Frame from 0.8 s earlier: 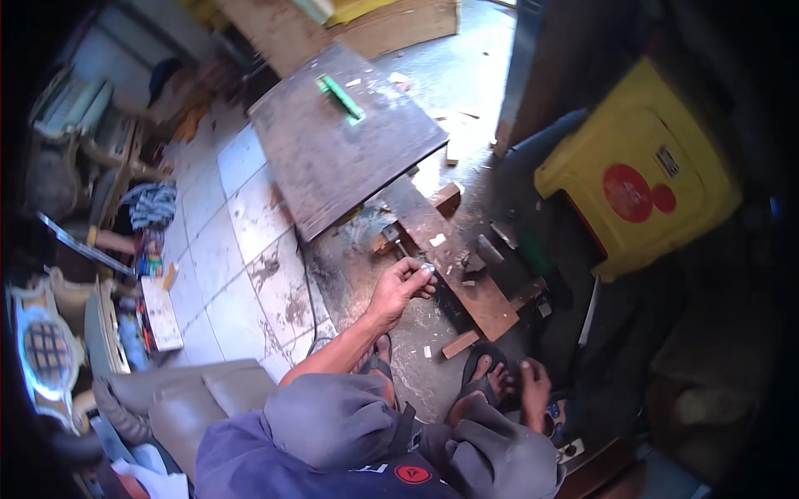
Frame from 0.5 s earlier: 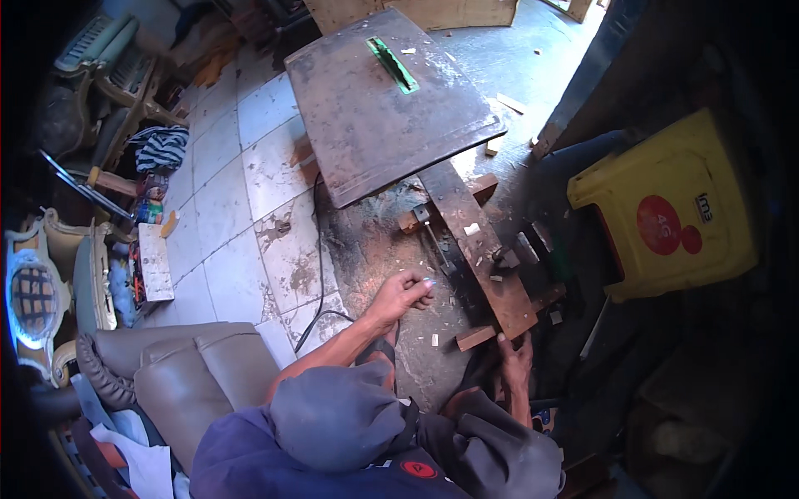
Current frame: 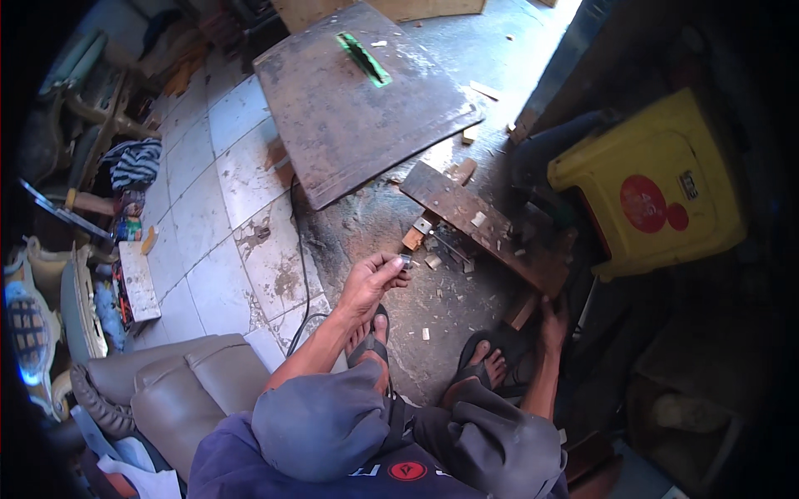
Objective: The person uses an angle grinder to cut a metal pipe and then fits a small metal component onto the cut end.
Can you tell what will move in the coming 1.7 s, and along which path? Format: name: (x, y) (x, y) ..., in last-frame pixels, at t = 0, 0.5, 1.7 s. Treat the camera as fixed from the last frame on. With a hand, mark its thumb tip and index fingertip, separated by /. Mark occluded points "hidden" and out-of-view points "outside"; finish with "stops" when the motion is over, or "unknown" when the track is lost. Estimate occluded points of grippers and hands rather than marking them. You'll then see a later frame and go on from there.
wooden plank jig with cross blocks: (483, 230) (534, 244) (651, 410)
small shiny metal component: (406, 261) (412, 261) (690, 382)
left hand: (394, 260)/(400, 262) (405, 256)/(406, 255) (677, 392)/(685, 384)
right hand: (542, 295)/(552, 282) (542, 282)/(550, 275) (446, 435)/(454, 427)

